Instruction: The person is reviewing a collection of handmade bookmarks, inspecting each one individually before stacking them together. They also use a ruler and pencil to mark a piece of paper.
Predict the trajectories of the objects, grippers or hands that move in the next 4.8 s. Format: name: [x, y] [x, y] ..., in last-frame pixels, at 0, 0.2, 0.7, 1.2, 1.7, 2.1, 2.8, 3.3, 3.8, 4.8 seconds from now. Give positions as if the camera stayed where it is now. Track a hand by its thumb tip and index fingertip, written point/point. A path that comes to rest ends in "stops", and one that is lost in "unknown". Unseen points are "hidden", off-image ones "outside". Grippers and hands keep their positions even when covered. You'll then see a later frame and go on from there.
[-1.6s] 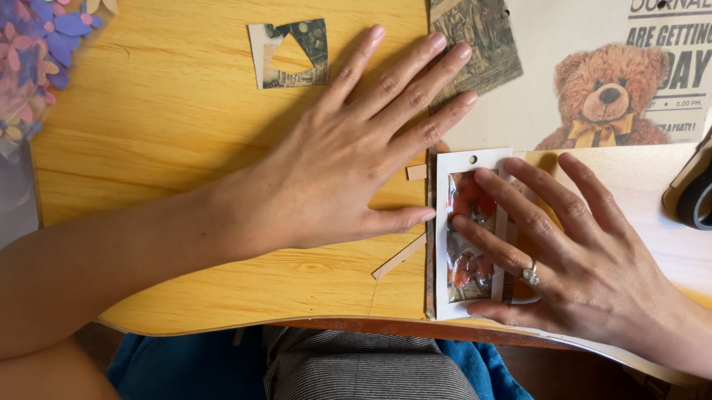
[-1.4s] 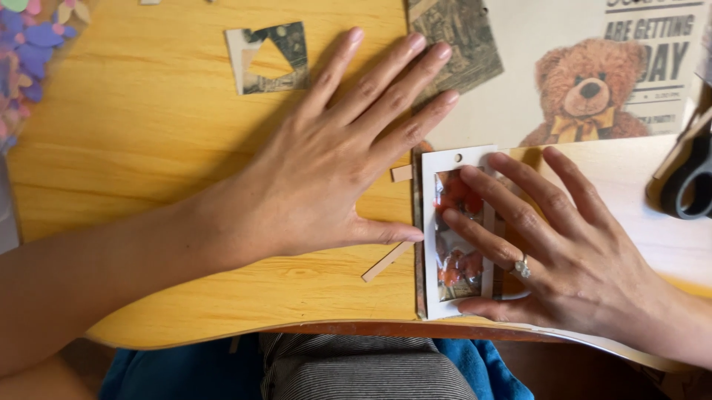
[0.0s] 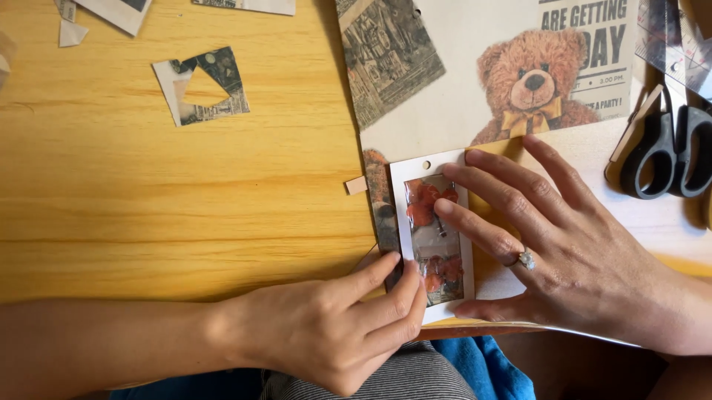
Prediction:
left hand: [406, 338]/[425, 295] [404, 336]/[423, 295] [409, 335]/[422, 295] [405, 332]/[417, 295] [403, 337]/[412, 299] [406, 336]/[418, 297] [401, 259]/[396, 246] [385, 288]/[391, 247] [398, 285]/[399, 247] [388, 343]/[408, 299]
right hand: [447, 318]/[437, 203] [448, 317]/[439, 204] [451, 314]/[442, 204] [468, 313]/[460, 194] [458, 289]/[453, 179] [460, 291]/[457, 180] [460, 290]/[453, 183] [460, 290]/[453, 183] [459, 288]/[454, 181] [457, 285]/[452, 180]

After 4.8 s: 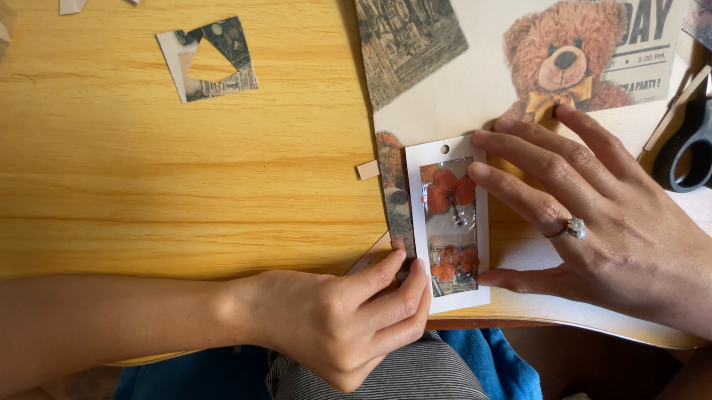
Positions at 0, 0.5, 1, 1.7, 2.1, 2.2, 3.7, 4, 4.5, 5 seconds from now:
white-framed bookmark with orange flowers: [448, 224] [464, 241] [469, 243] [478, 249] [480, 253] [482, 255] [460, 249] stops
clear plastic ruler: outside outside outside outside outside outside hidden hidden [582, 251] [426, 226]
left hand: [401, 335]/[422, 291] [439, 363]/[432, 313] [431, 357]/[432, 317] [458, 371]/[447, 326] [463, 367]/[449, 327] [463, 371]/[450, 327] [421, 360]/[425, 319] [423, 367]/[424, 322] [416, 368]/[424, 321] [411, 368]/[425, 319]
right hand: [473, 278]/[475, 167] [505, 275]/[497, 167] outside outside outside outside unknown

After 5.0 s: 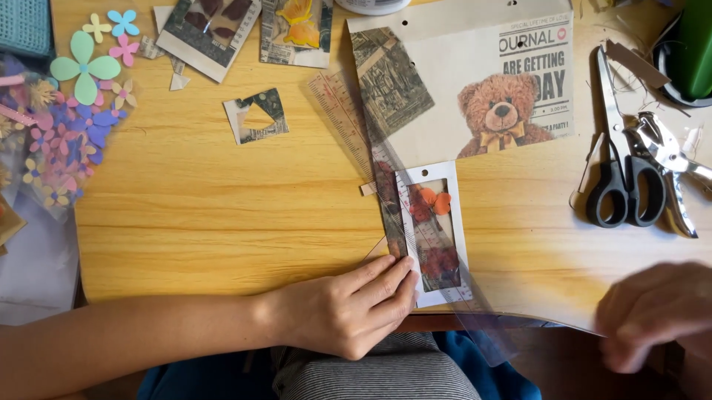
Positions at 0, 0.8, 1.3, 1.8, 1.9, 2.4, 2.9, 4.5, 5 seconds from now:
yellow pencil: hidden [503, 192] [501, 191] [499, 191] [499, 192] [498, 192] [498, 192] [489, 209] [519, 203]
clear plastic ruler: [409, 217] [406, 211] [385, 225] [371, 227] [371, 228] [380, 244] [385, 236] stops
left hand: [403, 313]/[413, 286] [412, 303]/[456, 286] [400, 319]/[404, 281] [401, 316]/[380, 201] [405, 318]/[387, 205] [403, 337]/[394, 226] [403, 316]/[382, 191] unknown
right hand: [701, 339]/[624, 332] [466, 230]/[459, 207] [459, 239]/[457, 209] [453, 244]/[454, 216] [453, 244]/[453, 215] [455, 241]/[453, 215] [453, 242]/[454, 215] [449, 257]/[445, 221] [465, 252]/[469, 211]

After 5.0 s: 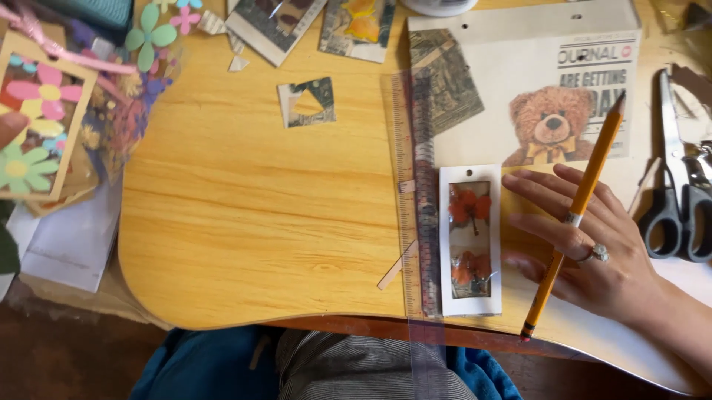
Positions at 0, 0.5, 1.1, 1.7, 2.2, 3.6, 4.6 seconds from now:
white-framed bookmark with orange flowers: [471, 240] [542, 255] [606, 309] [594, 282] [598, 253] [619, 185] [711, 185]
yellow pencil: [575, 217] [610, 244] [700, 259] [651, 305] [694, 216] outside outside
bunch of ribboned flower bookmarks: hidden [64, 174] [341, 179] [331, 177] [331, 178] [330, 171] [329, 169]
right hand: [507, 263]/[519, 220] [564, 242]/[567, 235] [603, 300]/[619, 260] [596, 313]/[598, 274] [613, 234]/[666, 229] [630, 194]/[708, 189] outside

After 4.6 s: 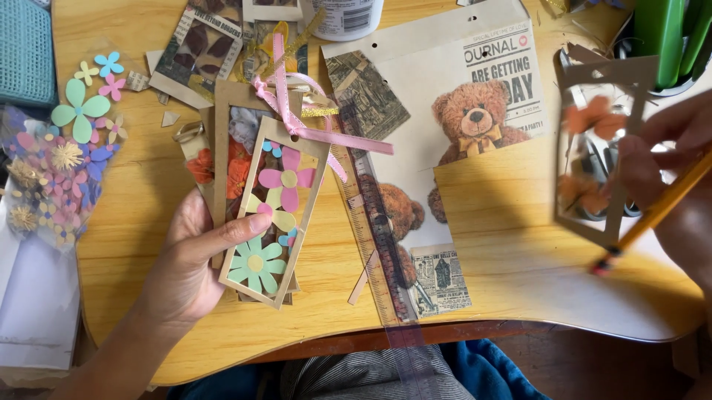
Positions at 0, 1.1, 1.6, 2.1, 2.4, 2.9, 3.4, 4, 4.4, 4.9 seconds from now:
white-framed bookmark with orange flowers: [599, 150] [500, 110] stops
yellow pencil: [663, 206] [568, 110] stops
bunch of ribboned flower bookmarks: [265, 202] [338, 207] [404, 202] [415, 206] [391, 198] [405, 213] [416, 211] [415, 212] [415, 218] [420, 213]
left hand: [264, 220]/[259, 175] [352, 235]/[359, 206] [376, 219]/[398, 220] [401, 240]/[398, 235] [387, 223]/[391, 213] [387, 228]/[401, 225] [396, 230]/[356, 256] [400, 234]/[404, 223] [388, 240]/[377, 247] [402, 237]/[409, 224]
right hand: [619, 142]/[660, 143] [546, 147]/[515, 136] [476, 205]/[469, 215] [482, 213]/[475, 210] [557, 142]/[553, 138] [512, 187]/[506, 172] [514, 200]/[500, 176] [533, 194]/[513, 172] [494, 210]/[497, 194] [473, 230]/[525, 230]

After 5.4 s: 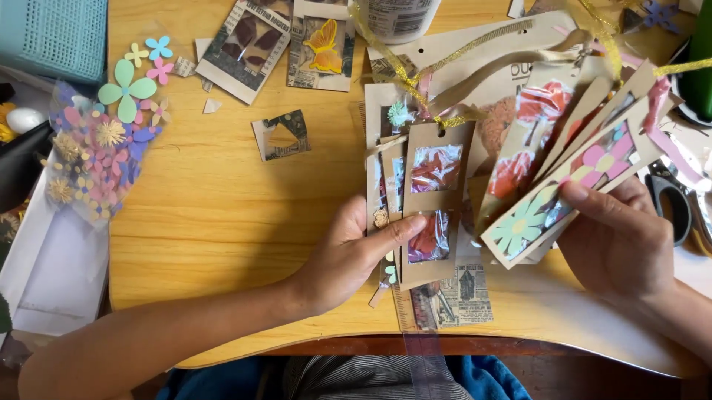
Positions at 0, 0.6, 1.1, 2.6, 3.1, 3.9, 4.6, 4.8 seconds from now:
bunch of ribboned flower bookmarks: [445, 200] [451, 211] [451, 210] [443, 222] [443, 223] [451, 212] [439, 207] [439, 207]
left hand: [417, 228]/[390, 229] [425, 230]/[425, 225] [422, 234]/[425, 230] [418, 248]/[426, 236] [420, 248]/[428, 230] [429, 240]/[431, 221] [420, 230]/[422, 206] [424, 232]/[426, 207]
right hand: [568, 192]/[555, 163] [564, 204]/[554, 187] [556, 217]/[540, 177] [565, 221]/[540, 211] [562, 220]/[535, 185] [529, 238]/[530, 234] [568, 224]/[562, 212] [563, 224]/[557, 200]

